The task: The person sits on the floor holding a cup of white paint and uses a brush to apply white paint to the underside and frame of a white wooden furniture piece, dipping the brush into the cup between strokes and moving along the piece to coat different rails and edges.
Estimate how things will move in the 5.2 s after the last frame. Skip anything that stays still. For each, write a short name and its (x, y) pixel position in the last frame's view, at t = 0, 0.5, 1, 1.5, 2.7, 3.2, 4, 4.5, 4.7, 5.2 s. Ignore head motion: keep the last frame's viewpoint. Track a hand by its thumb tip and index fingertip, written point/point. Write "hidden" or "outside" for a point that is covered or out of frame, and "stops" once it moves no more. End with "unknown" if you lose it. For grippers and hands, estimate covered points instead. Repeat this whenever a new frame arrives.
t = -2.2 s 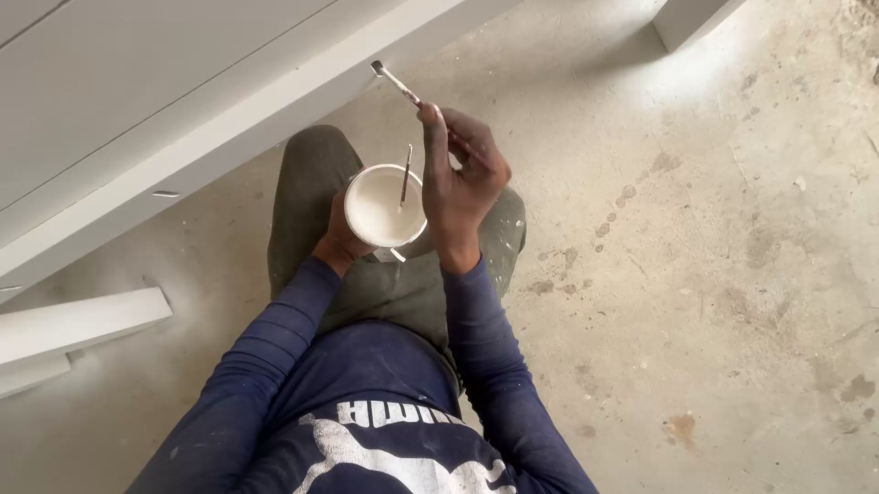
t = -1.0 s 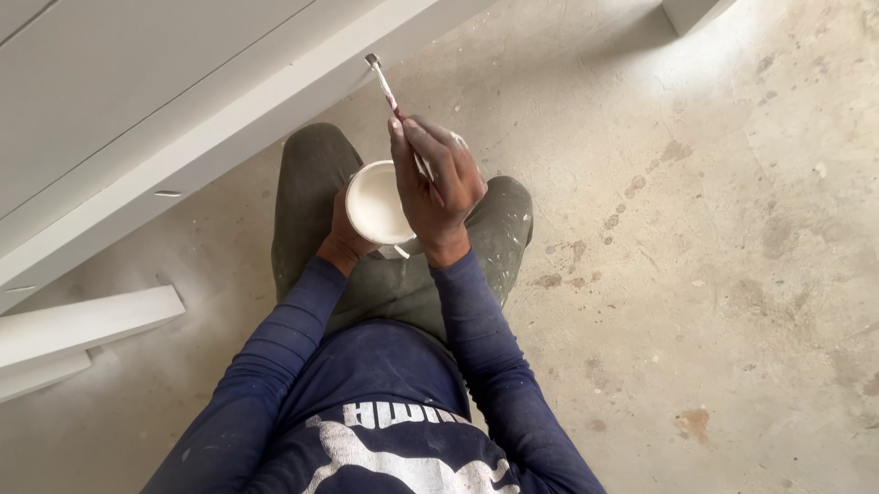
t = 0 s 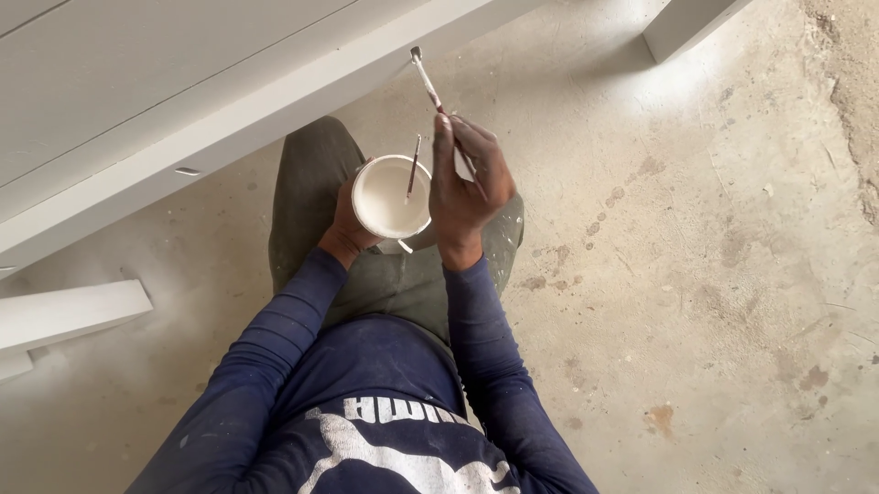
white paint cup: (393, 198) (392, 194) (390, 191) (386, 190) (372, 194) (372, 190) (376, 189) (389, 191) stops
long red-handled paintbrush: (442, 114) (445, 119) (443, 120) (471, 151) (549, 44) (566, 10) (585, 247) (530, 296) (530, 279) (440, 245)
thin dark red paintbrush with white end: (413, 167) (412, 162) (409, 160) (405, 158) (390, 162) (388, 159) (396, 158) (410, 163) (407, 156) (404, 164)
left hand: (370, 166)/(399, 165) (391, 180)/(406, 168) (372, 167)/(398, 166) (369, 166)/(391, 162) (345, 162)/(370, 160) (346, 158)/(369, 155) (367, 170)/(391, 171) (362, 153)/(386, 159) (359, 150)/(385, 155) (351, 149)/(391, 160)
right hand: (443, 129)/(451, 125) (439, 120)/(450, 117) (436, 117)/(447, 118) (477, 162)/(478, 153) (429, 69)/(551, 24) (430, 60)/outside (515, 252)/(588, 236) (523, 298)/(532, 285) (536, 288)/(539, 268) (453, 249)/(443, 240)

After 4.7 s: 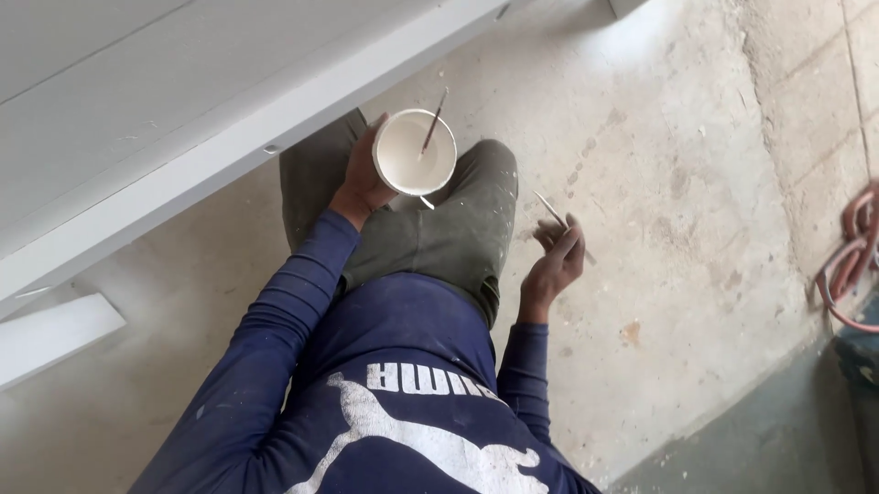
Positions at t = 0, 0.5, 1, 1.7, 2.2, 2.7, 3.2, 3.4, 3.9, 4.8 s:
white paint cup: (415, 154) (421, 158) (428, 167) (423, 158) stops
long red-handled paintbrush: (564, 226) (505, 203) (472, 191) (470, 205) (465, 212) (542, 169) (540, 86) (538, 82) (535, 74) (532, 76)
thin dark red paintbrush with white end: (434, 121) (442, 128) (452, 139) (444, 129) stops
left hand: (383, 117)/(412, 121) (387, 117)/(424, 126) (394, 126)/(427, 134) (386, 121)/(423, 130) stops
right hand: (574, 234)/(569, 216) (523, 205)/(505, 198) (470, 185)/(465, 183) (479, 221)/(477, 211) (468, 220)/(465, 208) (554, 183)/(545, 174) (541, 106)/(546, 93) (538, 101)/(544, 88) (533, 86)/(539, 74) (526, 90)/(533, 78)

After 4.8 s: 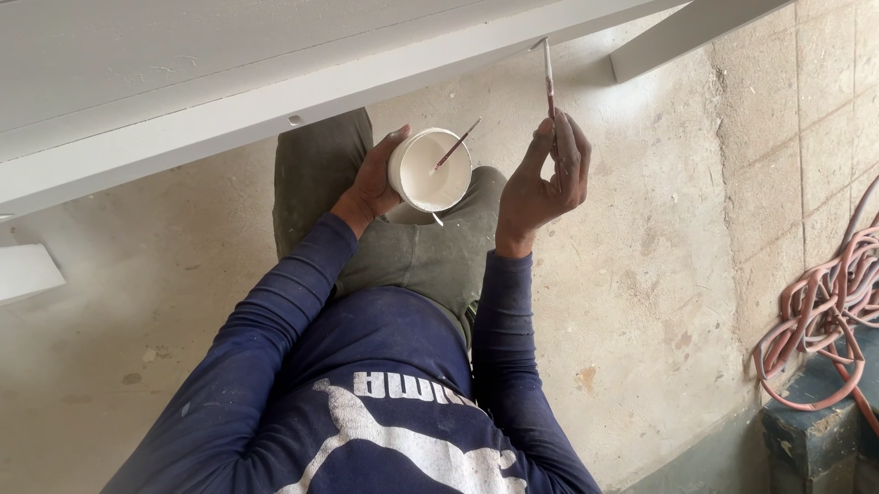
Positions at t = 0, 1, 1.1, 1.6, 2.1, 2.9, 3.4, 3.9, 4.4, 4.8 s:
white paint cup: (431, 170) (430, 170) (430, 170) (430, 168) (429, 168) (429, 168) (427, 167) (423, 170) (406, 175) (407, 178)
long red-handled paintbrush: (554, 115) (543, 114) (547, 115) (542, 115) (546, 117) (549, 115) (548, 114) (598, 159) (575, 126) (559, 104)
thin dark red paintbrush with white end: (457, 144) (455, 144) (456, 143) (454, 143) (453, 141) (453, 141) (452, 140) (447, 144) (429, 147) (432, 151)
left hand: (404, 125)/(433, 140) (404, 126)/(431, 142) (404, 126)/(430, 141) (402, 125)/(429, 139) (402, 126)/(429, 137) (401, 125)/(429, 138) (400, 123)/(431, 137) (398, 125)/(426, 138) (385, 132)/(411, 140) (388, 135)/(416, 145)
right hand: (545, 127)/(555, 117) (540, 129)/(551, 119) (541, 129)/(552, 118) (539, 129)/(549, 119) (539, 131)/(551, 121) (544, 129)/(556, 120) (544, 136)/(556, 127) (591, 168)/(607, 149) (537, 55)/(571, 48) (524, 82)/(564, 84)

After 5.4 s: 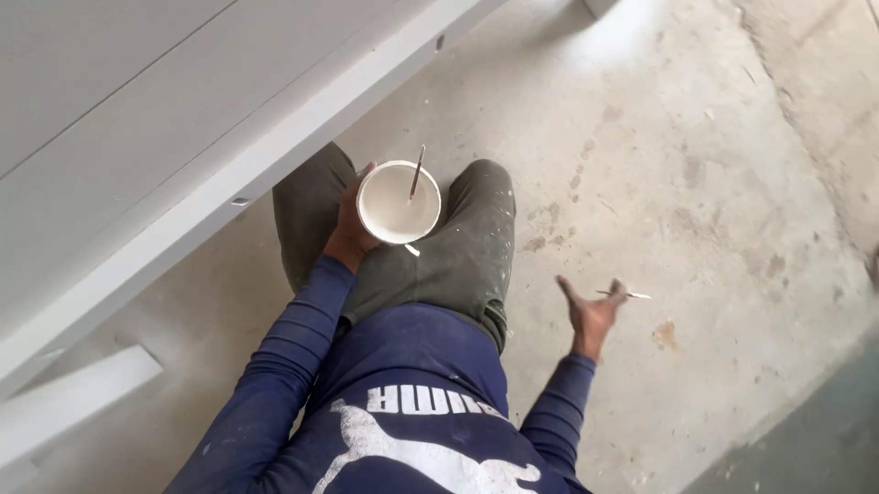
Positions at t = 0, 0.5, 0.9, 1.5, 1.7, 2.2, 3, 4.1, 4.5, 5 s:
white paint cup: (398, 203) (422, 206) (473, 179) (539, 128) (562, 121) (539, 120) (508, 117) (428, 176) (416, 189) (413, 187)
long red-handled paintbrush: (622, 294) (641, 280) (680, 329) (712, 157) (739, 104) (749, 64) (592, 96) (529, 80) (494, 61) (485, 64)
thin dark red paintbrush with white end: (418, 173) (448, 179) (503, 155) (565, 98) (582, 84) (549, 80) (515, 73) (414, 138) (400, 153) (398, 150)
left hand: (376, 170)/(402, 173) (397, 158)/(430, 173) (453, 131)/(479, 147) (537, 118)/(530, 89) (565, 130)/(546, 72) (534, 112)/(524, 89) (456, 103)/(477, 92) (383, 168)/(411, 132) (377, 182)/(409, 142) (374, 179)/(407, 140)
right hand: (557, 279)/(620, 283) (598, 255)/(648, 262) (652, 306)/(673, 315) (714, 154)/(712, 155) (745, 104)/(738, 96) (797, 61)/(755, 52) (590, 97)/(585, 97) (552, 79)/(542, 84) (514, 65)/(505, 63) (499, 69)/(494, 66)

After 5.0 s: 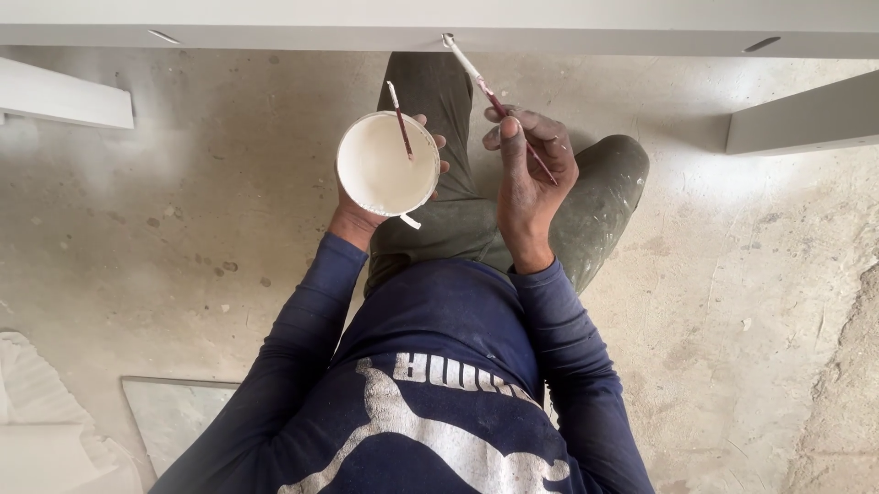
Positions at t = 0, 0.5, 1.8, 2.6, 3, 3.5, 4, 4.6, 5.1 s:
white paint cup: (387, 163) (387, 160) (385, 157) (384, 158) (382, 155) (382, 157) (380, 156) (381, 158) (460, 178)
long red-handled paintbrush: (501, 111) (497, 112) (494, 117) (495, 117) (493, 118) (670, 212) (656, 51) (678, 234) (714, 285)
thin dark red paintbrush with white end: (400, 121) (399, 117) (398, 115) (395, 114) (394, 111) (393, 113) (390, 112) (393, 114) (479, 141)
left hand: (356, 128)/(417, 119) (356, 123)/(417, 117) (353, 124)/(418, 117) (353, 124)/(417, 116) (352, 122)/(416, 115) (351, 125)/(415, 114) (348, 124)/(412, 115) (350, 123)/(410, 114) (437, 141)/(473, 136)
right hand: (509, 128)/(512, 120) (505, 130)/(511, 122) (497, 138)/(507, 128) (498, 135)/(507, 124) (500, 140)/(508, 129) (524, 159)/(565, 165) (473, 40)/(532, 18) (588, 210)/(694, 204) (712, 300)/(734, 264)

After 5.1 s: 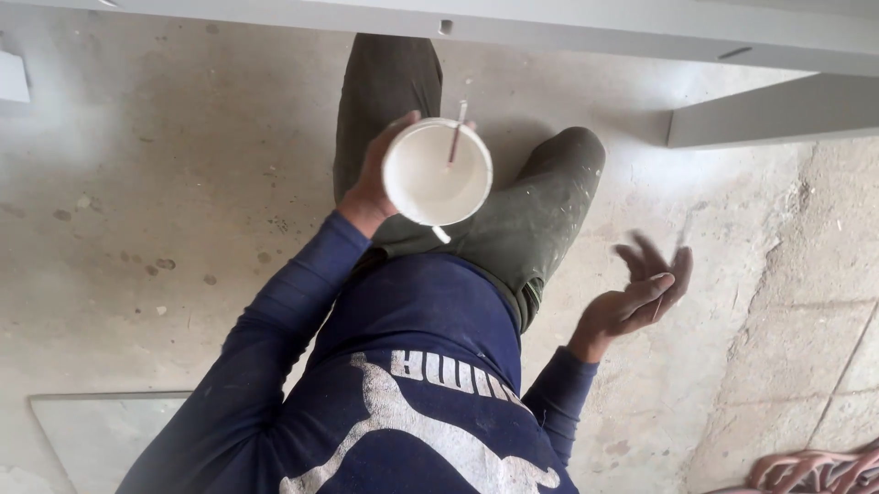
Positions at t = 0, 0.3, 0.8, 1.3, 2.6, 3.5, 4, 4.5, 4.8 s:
white paint cup: (437, 172) (464, 172) (471, 179) (471, 178) (490, 161) stops
long red-handled paintbrush: (670, 272) (546, 247) (495, 214) (545, 232) (698, 180) (698, 128) (692, 127) stops
thin dark red paintbrush with white end: (456, 134) (486, 138) (500, 153) (498, 151) (516, 130) stops
left hand: (414, 133)/(450, 129) (439, 124)/(468, 137) (447, 124)/(491, 136) (448, 122)/(494, 136) (471, 111)/(494, 126) (468, 108)/(479, 121) stops
right hand: (670, 285)/(687, 252) (568, 255)/(552, 233) (493, 211)/(496, 197) (574, 233)/(566, 219) (687, 196)/(703, 206) (689, 132)/(690, 151) (686, 127)/(683, 152) stops

